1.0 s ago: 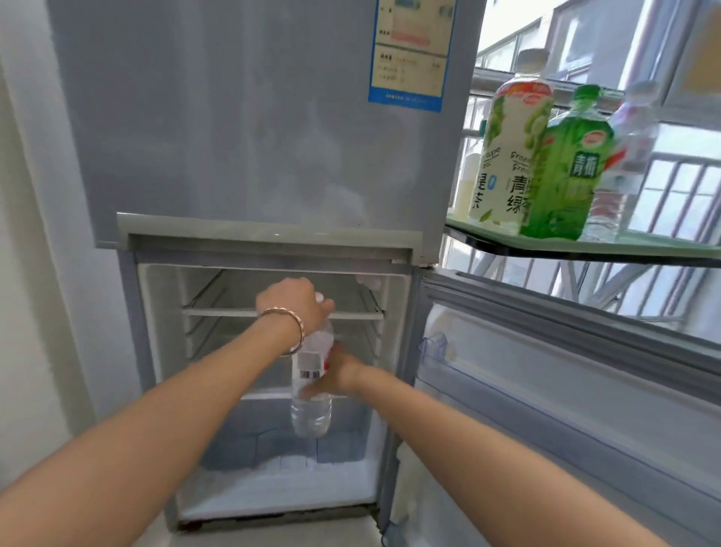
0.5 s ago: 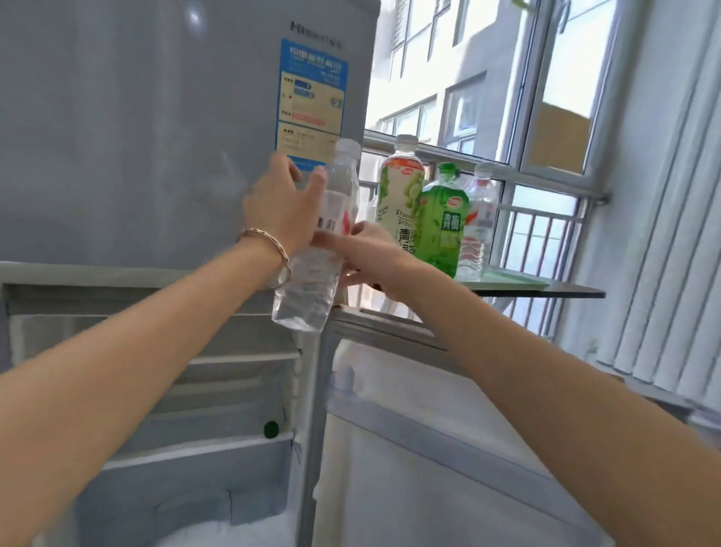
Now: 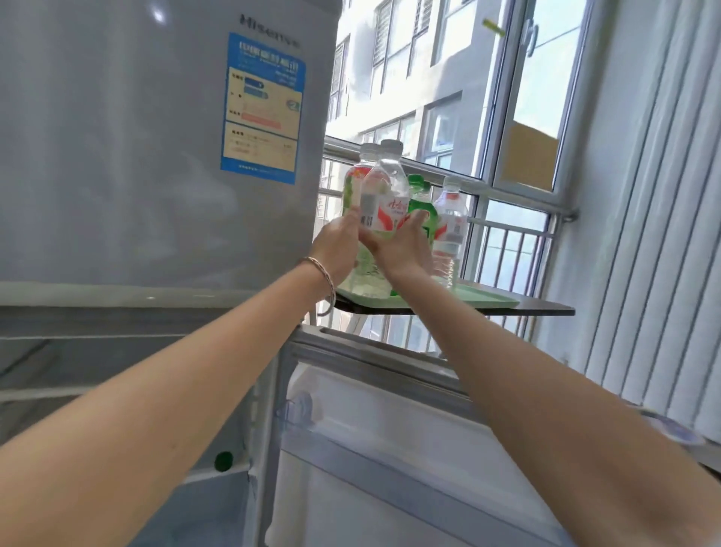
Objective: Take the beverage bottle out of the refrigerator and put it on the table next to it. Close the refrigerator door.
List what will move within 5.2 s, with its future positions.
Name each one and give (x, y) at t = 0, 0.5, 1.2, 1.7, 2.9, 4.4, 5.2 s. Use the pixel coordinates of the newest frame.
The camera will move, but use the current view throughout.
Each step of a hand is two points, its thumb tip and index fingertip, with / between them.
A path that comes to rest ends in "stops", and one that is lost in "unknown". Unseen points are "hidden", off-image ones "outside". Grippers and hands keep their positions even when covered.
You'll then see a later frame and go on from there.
clear bottle with dark green cap: (225, 453) (225, 453) (226, 457) (227, 459) (334, 209) (413, 227) (413, 227)
gray lower refrigerator door: (411, 451) (411, 451) (411, 451) (411, 451) (411, 451) (440, 468) (327, 498)
left hand: (357, 203)/(373, 222) (345, 222)/(359, 238) (184, 440)/(174, 433) (163, 460)/(151, 454) (362, 189)/(307, 165) (394, 362)/(393, 341) (327, 388)/(322, 376)
right hand: (348, 221)/(400, 222) (355, 230)/(402, 231) (196, 484)/(221, 440) (208, 494)/(219, 462) (298, 270)/(371, 205) (415, 360)/(410, 357) (328, 400)/(322, 420)

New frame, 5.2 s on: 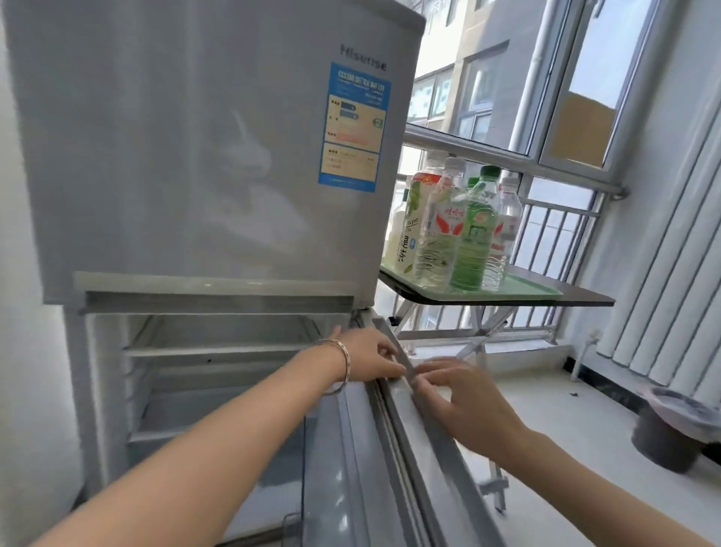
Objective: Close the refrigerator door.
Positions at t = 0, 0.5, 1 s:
gray lower refrigerator door: (400, 445) (244, 472) (241, 411)
left hand: (411, 368)/(400, 357) (274, 376)/(280, 349) (226, 380)/(220, 313)
right hand: (417, 380)/(409, 393) (272, 393)/(270, 352) (222, 415)/(240, 335)

